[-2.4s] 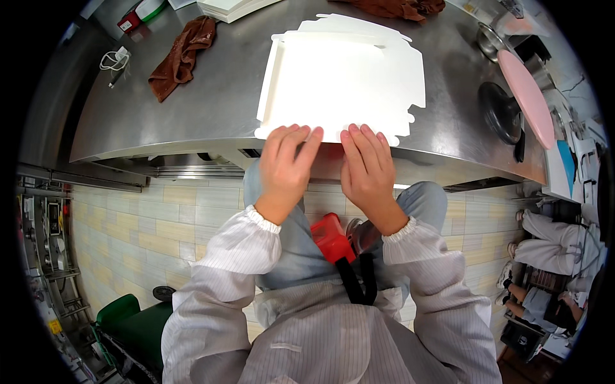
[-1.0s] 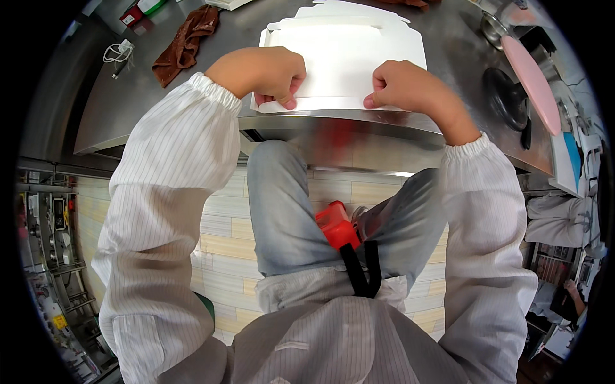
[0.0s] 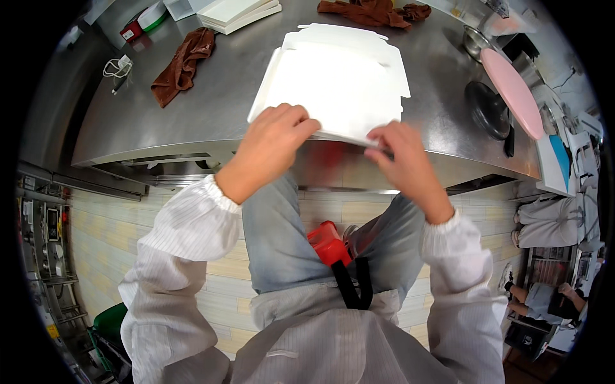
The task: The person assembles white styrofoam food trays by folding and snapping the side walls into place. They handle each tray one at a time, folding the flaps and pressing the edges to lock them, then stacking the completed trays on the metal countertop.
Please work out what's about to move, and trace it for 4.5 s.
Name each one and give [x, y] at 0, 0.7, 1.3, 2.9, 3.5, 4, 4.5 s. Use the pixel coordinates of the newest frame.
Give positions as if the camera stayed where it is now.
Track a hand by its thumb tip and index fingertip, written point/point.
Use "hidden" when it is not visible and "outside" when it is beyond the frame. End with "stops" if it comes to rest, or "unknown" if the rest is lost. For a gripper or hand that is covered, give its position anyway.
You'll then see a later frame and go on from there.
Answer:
white foldable food tray: [329, 94] [317, 98] [325, 80] [330, 75] [333, 74] [334, 70] [326, 75]
left hand: [298, 135]/[311, 129] [298, 161]/[306, 147] [317, 115]/[308, 112] [305, 116]/[303, 105] [295, 108]/[289, 86] [325, 115]/[317, 92] [314, 116]/[308, 107]
right hand: [368, 155]/[373, 141] [347, 161]/[354, 130] [333, 121]/[350, 119] [339, 121]/[360, 120] [363, 110]/[379, 96] [339, 111]/[359, 101] [342, 118]/[356, 111]

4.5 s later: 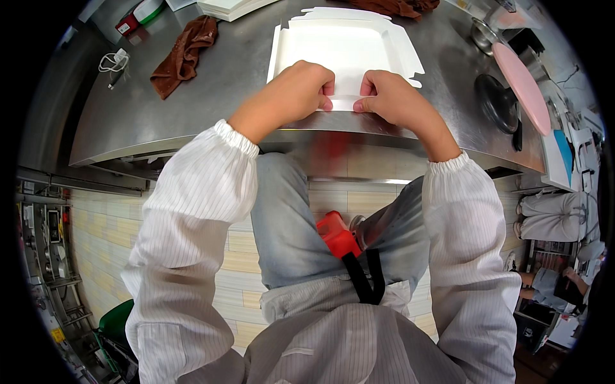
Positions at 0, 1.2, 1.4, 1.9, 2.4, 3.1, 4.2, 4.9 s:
white foldable food tray: [337, 63] [338, 83] [338, 81] [339, 75] [335, 77] [333, 74] [342, 49] [349, 48]
left hand: [325, 106]/[319, 96] [325, 143]/[332, 127] [321, 138]/[332, 127] [321, 114]/[317, 114] [290, 118]/[280, 98] [332, 124]/[334, 111] [333, 97]/[316, 83] [346, 92]/[336, 81]
right hand: [354, 107]/[368, 100] [358, 143]/[349, 126] [349, 138]/[347, 125] [346, 115]/[361, 114] [373, 112]/[390, 101] [363, 121]/[368, 106] [372, 109]/[374, 98] [380, 88]/[390, 76]

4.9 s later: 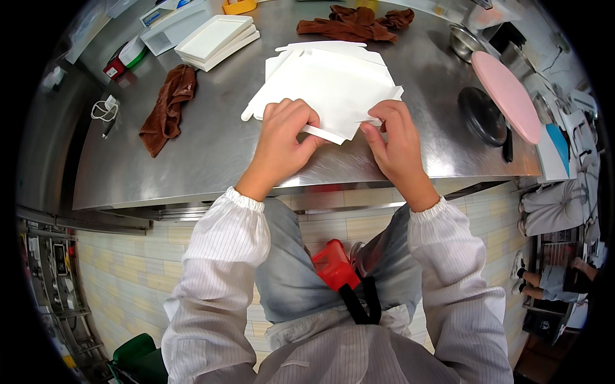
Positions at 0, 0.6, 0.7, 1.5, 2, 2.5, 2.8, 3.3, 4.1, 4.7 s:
left hand: [324, 139]/[313, 129] [318, 138]/[321, 130] [321, 139]/[324, 133] [337, 139]/[340, 135] [336, 142]/[338, 137] [337, 147]/[337, 143] [339, 148]/[337, 141] [344, 147]/[338, 143] [264, 153]/[247, 132] [260, 143]/[263, 127]
right hand: [358, 129]/[367, 115] [362, 141]/[362, 131] [364, 141]/[363, 131] [369, 125]/[376, 96] [370, 137]/[366, 108] [375, 139]/[373, 128] [372, 142]/[373, 137] [364, 146]/[361, 131] [368, 133]/[367, 117] [368, 139]/[367, 126]

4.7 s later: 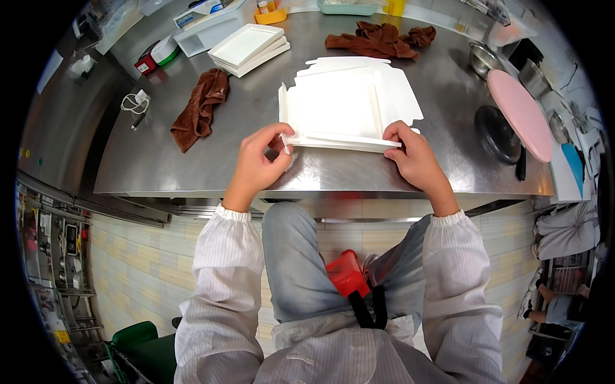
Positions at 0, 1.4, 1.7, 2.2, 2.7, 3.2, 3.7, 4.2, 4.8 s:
white foldable food tray: [336, 110] [346, 110] [344, 111] [344, 114] [341, 113] [341, 116] [341, 116] [343, 119] [353, 129]
left hand: [286, 148]/[289, 134] [293, 145]/[307, 123] [293, 149]/[304, 138] [312, 163]/[308, 146] [307, 164]/[303, 150] [312, 151]/[308, 143] [311, 145]/[309, 143] [316, 166]/[309, 161] [332, 175]/[334, 173]
right hand: [387, 152]/[386, 139] [386, 158]/[387, 145] [386, 157]/[387, 144] [387, 157]/[389, 143] [390, 157]/[391, 146] [389, 150]/[389, 143] [386, 140]/[382, 132] [380, 161]/[382, 159] [346, 189]/[353, 180]

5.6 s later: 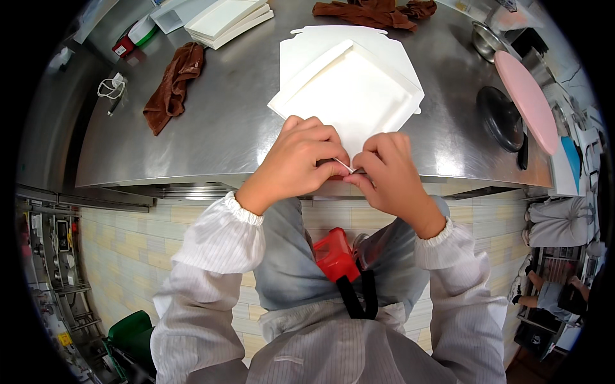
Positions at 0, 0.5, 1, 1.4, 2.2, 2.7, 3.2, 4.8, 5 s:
white foldable food tray: [347, 99] [354, 109] [372, 111] [370, 109] [365, 123] [342, 112] [345, 98] [362, 121] [362, 115]
left hand: [342, 171]/[339, 167] [317, 150]/[311, 147] [344, 194]/[340, 160] [342, 189]/[337, 163] [297, 162]/[296, 158] [279, 136]/[283, 134] [369, 143]/[378, 133] [302, 145]/[303, 143] [294, 137]/[296, 137]
right hand: [347, 179]/[357, 168] [389, 165]/[394, 161] [373, 170]/[371, 166] [349, 176]/[354, 168] [369, 197]/[370, 187] [381, 173]/[389, 153] [417, 132]/[421, 125] [424, 176]/[416, 152] [421, 163]/[415, 148]

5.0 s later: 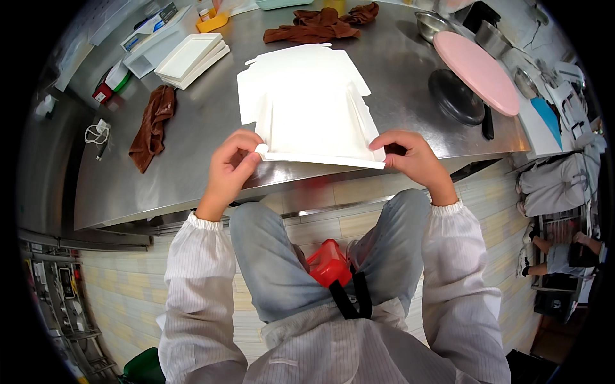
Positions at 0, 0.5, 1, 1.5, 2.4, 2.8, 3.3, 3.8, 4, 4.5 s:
white foldable food tray: [313, 126] [314, 127] [313, 123] [319, 125] [316, 119] [308, 119] stops
left hand: [258, 157]/[258, 156] [264, 168]/[265, 166] [275, 173]/[274, 169] [277, 163]/[274, 159] [288, 165]/[277, 155] [276, 160]/[269, 146] [279, 170]/[272, 155] [281, 165]/[271, 152] [281, 167]/[274, 151] [280, 165]/[278, 146]
right hand: [380, 158]/[371, 144] [381, 144]/[375, 142] [378, 141]/[372, 139] [387, 162]/[372, 146] [375, 151]/[375, 143] [377, 151]/[368, 136] [371, 149]/[362, 142] [356, 151]/[362, 141] [358, 144]/[364, 137] [372, 138]/[374, 133]

